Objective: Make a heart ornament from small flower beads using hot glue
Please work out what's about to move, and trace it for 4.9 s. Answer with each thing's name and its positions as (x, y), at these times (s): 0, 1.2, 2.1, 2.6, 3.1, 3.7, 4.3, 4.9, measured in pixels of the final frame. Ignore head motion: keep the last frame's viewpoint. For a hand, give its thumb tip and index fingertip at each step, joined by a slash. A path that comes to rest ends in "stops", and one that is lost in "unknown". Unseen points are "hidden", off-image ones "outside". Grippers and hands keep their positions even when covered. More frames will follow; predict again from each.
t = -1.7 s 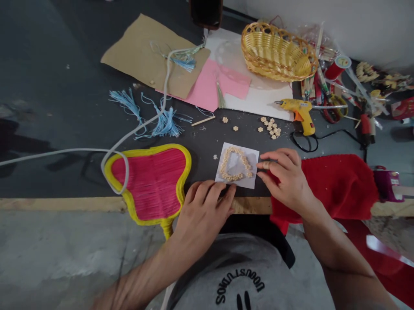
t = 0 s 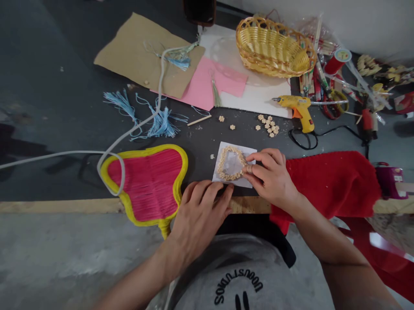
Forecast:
left hand: (224, 204)/(232, 187) (225, 205)/(231, 187) (220, 196)/(225, 180) (216, 188)/(221, 176) (234, 174)/(236, 172) (238, 172)/(237, 171) (237, 170)/(236, 170) (234, 172)/(235, 168)
right hand: (245, 172)/(245, 174) (235, 180)/(238, 176) (269, 175)/(257, 162) (267, 179)/(256, 174) (259, 169)/(250, 167) (254, 173)/(250, 172) stops

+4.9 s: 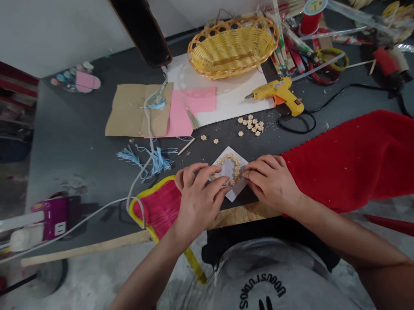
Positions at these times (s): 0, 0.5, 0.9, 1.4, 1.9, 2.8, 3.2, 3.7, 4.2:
left hand: (226, 185)/(227, 180) (214, 186)/(216, 180) (222, 204)/(225, 197) (225, 209)/(228, 198) (223, 208)/(226, 199) (221, 208)/(226, 198) (221, 207)/(226, 200) (219, 207)/(226, 198) (221, 207)/(223, 202)
right hand: (248, 178)/(244, 177) (247, 179)/(245, 177) (246, 178)/(245, 177) (250, 173)/(248, 172) (217, 143)/(218, 142) (232, 190)/(228, 188) (234, 189)/(228, 185) (233, 190)/(233, 194) (236, 194)/(234, 195)

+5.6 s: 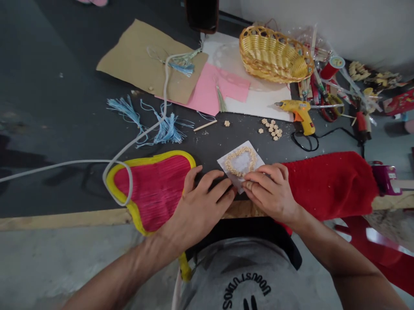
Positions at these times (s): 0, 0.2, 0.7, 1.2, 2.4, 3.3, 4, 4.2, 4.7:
left hand: (225, 196)/(234, 192) (226, 197)/(234, 193) (243, 176)/(247, 172) (245, 175)/(244, 173) (241, 173)/(243, 173) (242, 173)/(242, 173) (242, 173)/(242, 173) (242, 174)/(242, 174) (220, 181)/(222, 177)
right hand: (246, 185)/(247, 187) (253, 180)/(254, 182) (259, 184)/(257, 184) (258, 185)/(259, 186) (254, 177)/(254, 177) (252, 177)/(253, 176) (257, 175)/(255, 176) (258, 173)/(257, 174) (284, 176)/(281, 173)

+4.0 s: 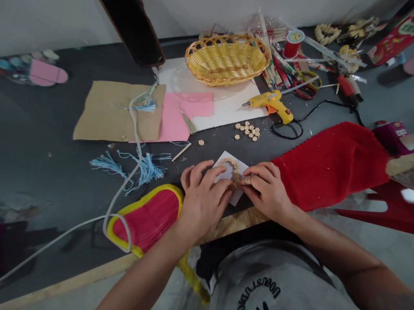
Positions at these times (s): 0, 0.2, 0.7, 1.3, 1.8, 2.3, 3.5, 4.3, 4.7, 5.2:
left hand: (229, 187)/(230, 187) (229, 188)/(230, 187) (205, 205)/(207, 200) (242, 222)/(243, 210) (225, 212)/(236, 198) (226, 206)/(230, 195) (230, 205)/(231, 191) (228, 207)/(234, 190) (232, 209)/(235, 189) (222, 198)/(231, 192)
right hand: (244, 184)/(243, 185) (244, 183)/(244, 184) (269, 179)/(264, 177) (276, 189)/(268, 190) (240, 186)/(238, 184) (238, 184)/(240, 185) (251, 162)/(250, 162) (239, 183)/(247, 181) stops

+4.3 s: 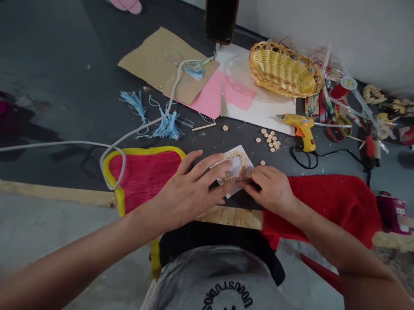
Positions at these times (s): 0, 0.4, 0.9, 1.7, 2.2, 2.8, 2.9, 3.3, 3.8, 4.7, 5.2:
small cream flower bead: hidden hidden hidden hidden hidden hidden hidden hidden hidden (257, 182) (243, 198)
left hand: (221, 197)/(236, 184) (221, 202)/(235, 184) (221, 185)/(232, 184) (235, 176)/(234, 179) (231, 176)/(231, 178) (222, 177)/(231, 166) (222, 177)/(232, 160) (221, 177)/(230, 155) (222, 178)/(230, 157) (215, 205)/(221, 194) (225, 219)/(234, 204)
right hand: (242, 181)/(249, 183) (241, 179)/(247, 183) (242, 180)/(246, 182) (243, 179)/(244, 181) (243, 180)/(244, 182) (239, 183)/(240, 179) (237, 182)/(238, 180) (234, 180)/(236, 181) (233, 180)/(236, 180) (258, 184)/(259, 183) (246, 200)/(245, 199)

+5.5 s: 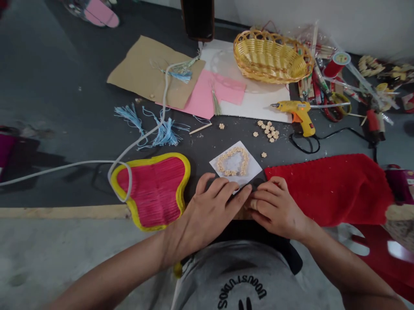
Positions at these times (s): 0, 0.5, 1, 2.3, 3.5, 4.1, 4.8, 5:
small cream flower bead: (260, 181) (277, 163) hidden hidden hidden hidden hidden hidden
left hand: (237, 202)/(248, 189) (239, 215)/(242, 196) (219, 200)/(221, 186) stops
right hand: (252, 208)/(247, 208) (283, 167)/(279, 164) (229, 177)/(230, 173) (226, 174)/(228, 174) (233, 177)/(233, 176) (224, 176)/(230, 175) (227, 173)/(230, 174) (229, 175)/(231, 172)

